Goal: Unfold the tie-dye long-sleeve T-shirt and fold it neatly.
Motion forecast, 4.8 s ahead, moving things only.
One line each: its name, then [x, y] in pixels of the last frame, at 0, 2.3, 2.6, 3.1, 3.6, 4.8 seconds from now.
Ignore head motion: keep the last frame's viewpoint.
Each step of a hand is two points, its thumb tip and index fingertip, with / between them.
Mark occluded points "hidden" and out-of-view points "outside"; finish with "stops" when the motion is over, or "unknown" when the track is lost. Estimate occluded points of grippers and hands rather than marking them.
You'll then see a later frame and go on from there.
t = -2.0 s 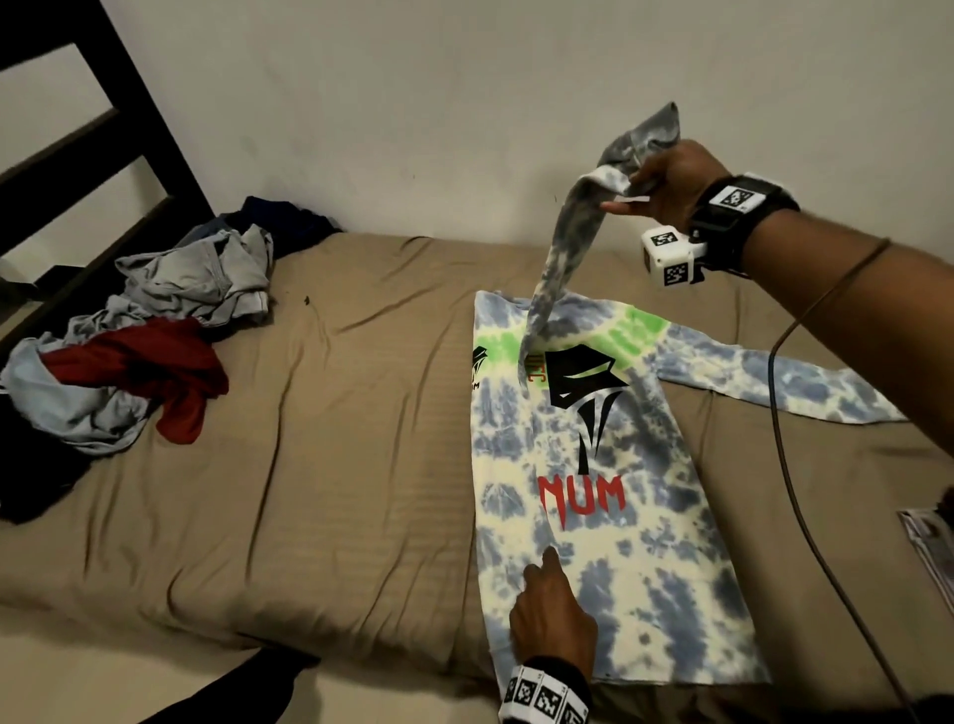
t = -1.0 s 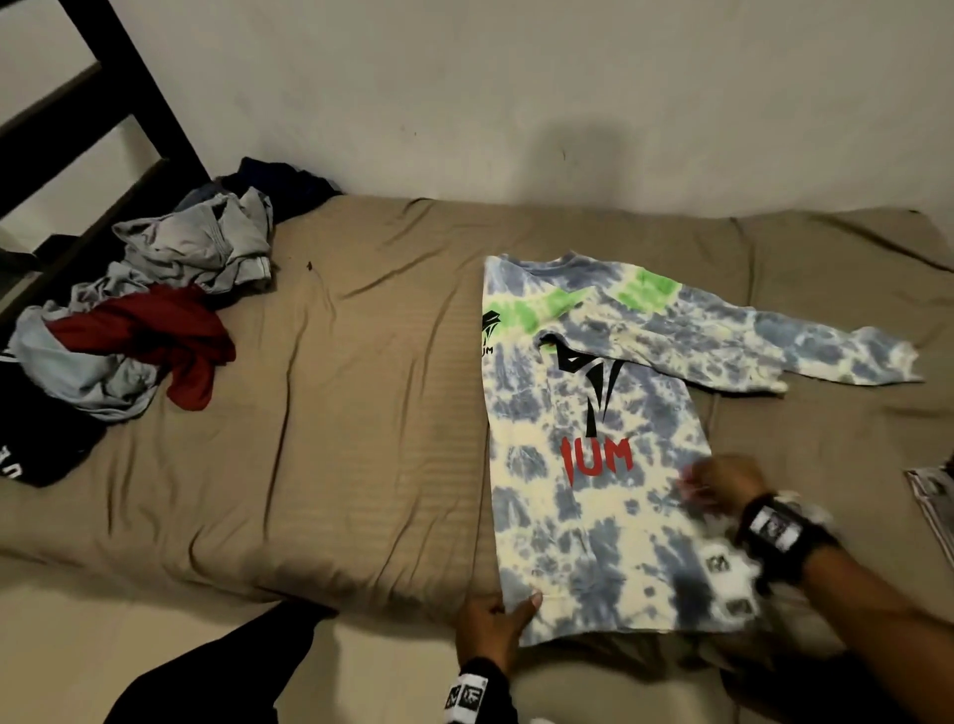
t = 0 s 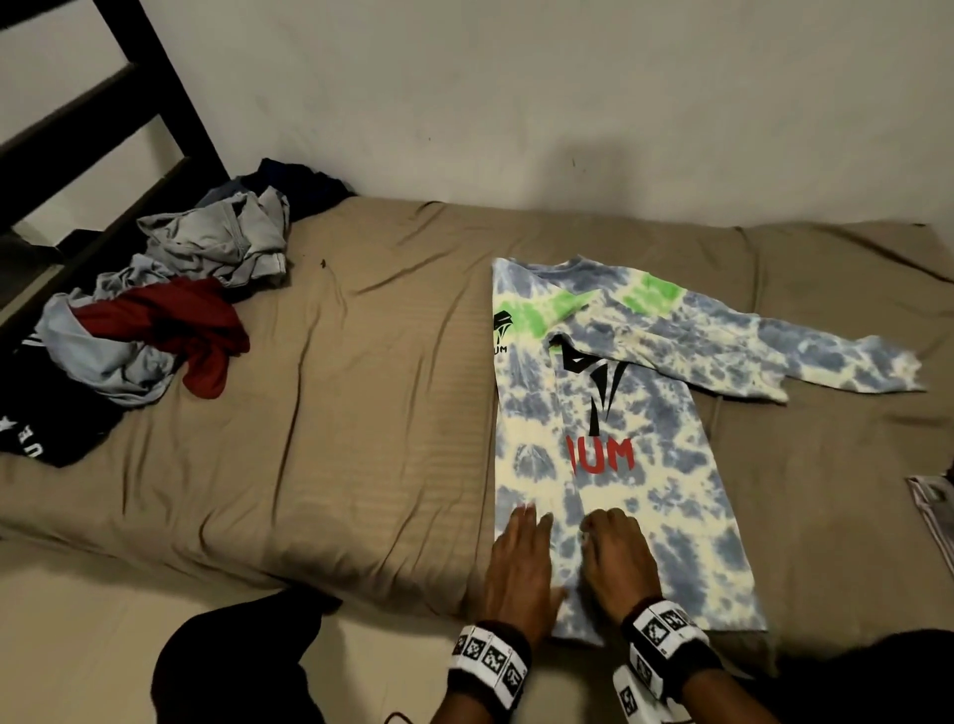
tie-dye long-sleeve T-shirt: [604, 425] hidden [587, 390] [600, 421] [594, 431] [609, 413]

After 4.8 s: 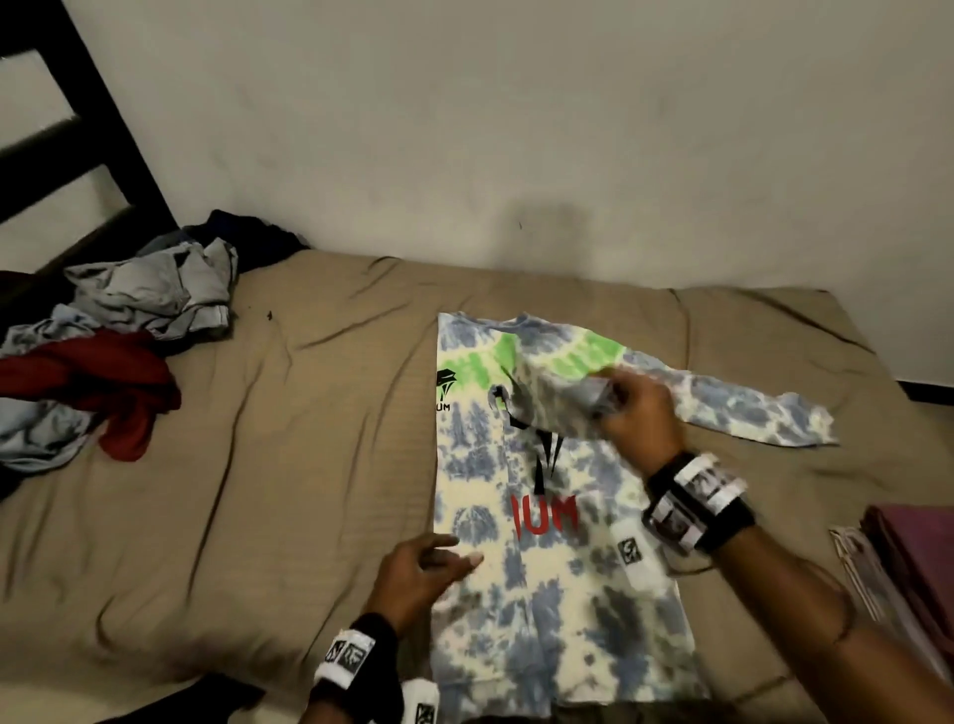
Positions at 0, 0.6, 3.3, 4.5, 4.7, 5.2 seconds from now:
left hand: [479, 555]/[457, 547] [470, 581]/[467, 583] unknown
right hand: [583, 411]/[580, 390] [484, 670]/[491, 588] unknown

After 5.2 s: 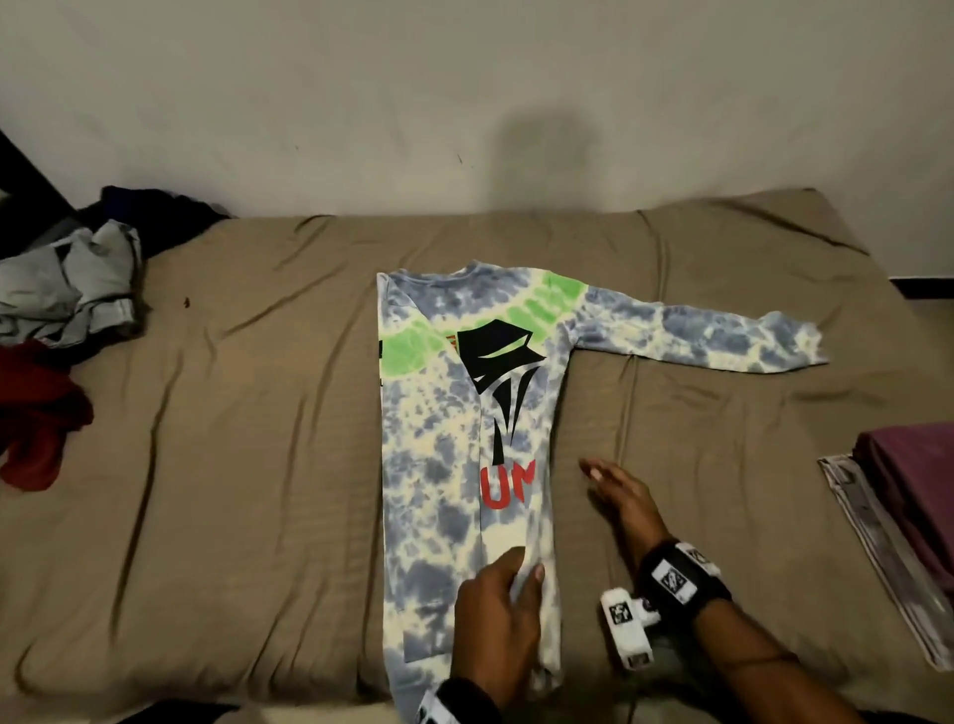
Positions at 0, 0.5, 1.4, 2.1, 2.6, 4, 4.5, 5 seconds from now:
tie-dye long-sleeve T-shirt: [477, 448] hidden hidden [457, 464] [464, 476] [471, 450] [462, 407] [458, 408]

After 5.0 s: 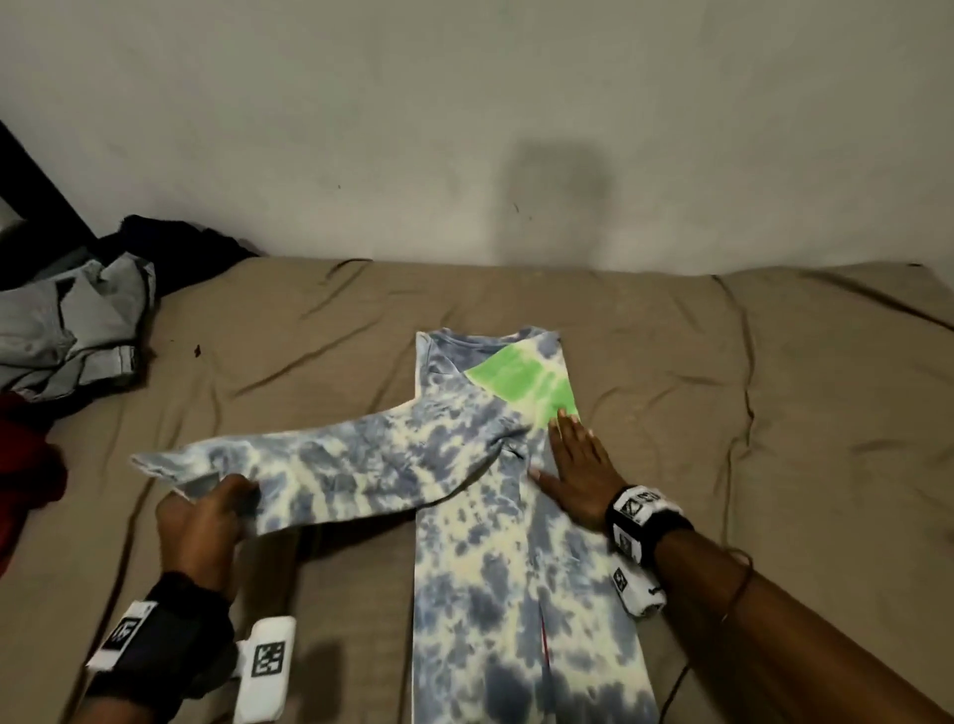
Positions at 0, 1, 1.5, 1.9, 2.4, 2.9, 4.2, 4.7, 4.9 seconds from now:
tie-dye long-sleeve T-shirt: [514, 522] [506, 509] [504, 543] [526, 598] [533, 607] [548, 635] [522, 558] [516, 551] [518, 550]
left hand: [252, 477]/[250, 477] [184, 499]/[210, 493] [284, 388]/[308, 396] outside outside outside [580, 494]/[555, 393] [578, 444]/[559, 358] [579, 439]/[554, 353]
right hand: [531, 471]/[553, 422] [519, 403]/[550, 348] [554, 440]/[579, 417] [640, 675]/[598, 695] outside/[604, 717] outside unknown

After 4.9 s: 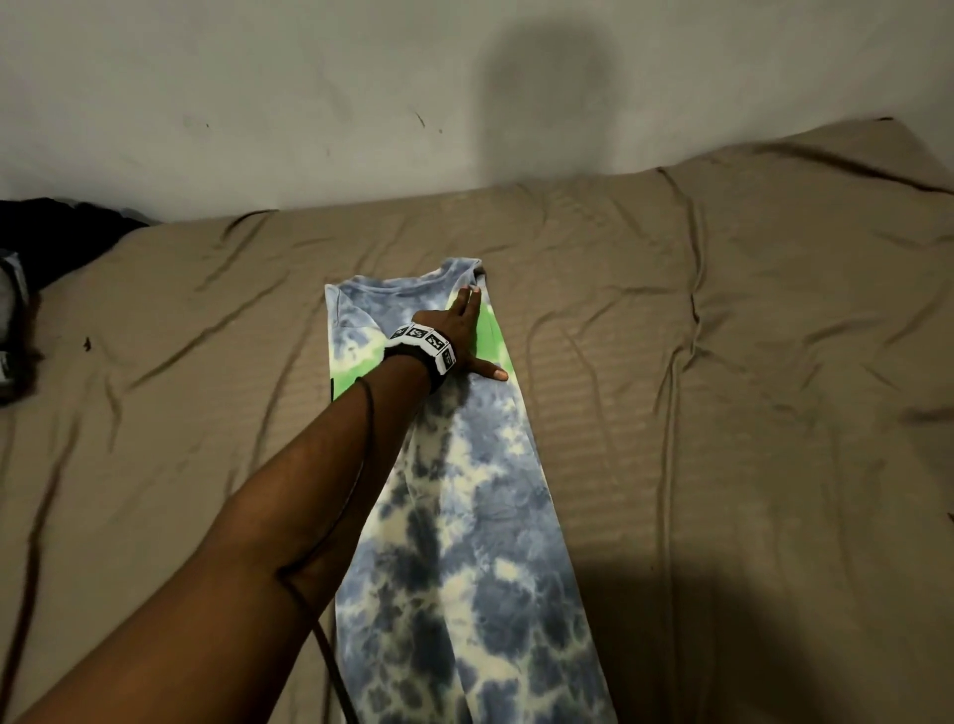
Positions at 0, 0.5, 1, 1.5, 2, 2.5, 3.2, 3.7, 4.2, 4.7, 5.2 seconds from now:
tie-dye long-sleeve T-shirt: [455, 500] [446, 518] [442, 576] [436, 579] outside [438, 576] [443, 646] [441, 669] [427, 699] [441, 651] outside
left hand: [508, 375]/[475, 284] [499, 559]/[454, 443] outside/[346, 711] outside/[398, 704] outside [358, 644]/[352, 685] outside outside outside outside outside

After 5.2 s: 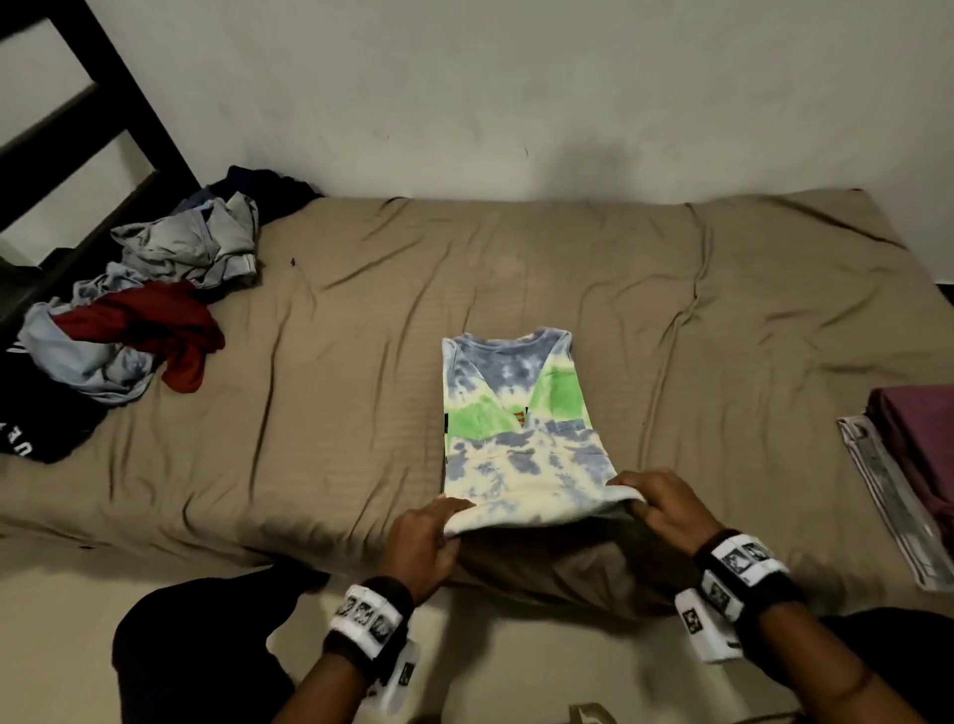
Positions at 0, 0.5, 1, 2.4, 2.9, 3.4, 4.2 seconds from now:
tie-dye long-sleeve T-shirt: [522, 440] [519, 443] [519, 442] [510, 456] [517, 426] [518, 460] [529, 491]
left hand: [452, 536]/[471, 508] [450, 403]/[459, 428] [455, 428]/[458, 441] [487, 544]/[479, 477] [433, 445]/[434, 418] [450, 420]/[438, 435] [468, 479]/[457, 491]
right hand: [624, 500]/[607, 491] [584, 400]/[568, 415] [580, 446]/[579, 444] [556, 522]/[559, 458] [585, 433]/[579, 421] [568, 404]/[578, 409] [587, 468]/[588, 477]

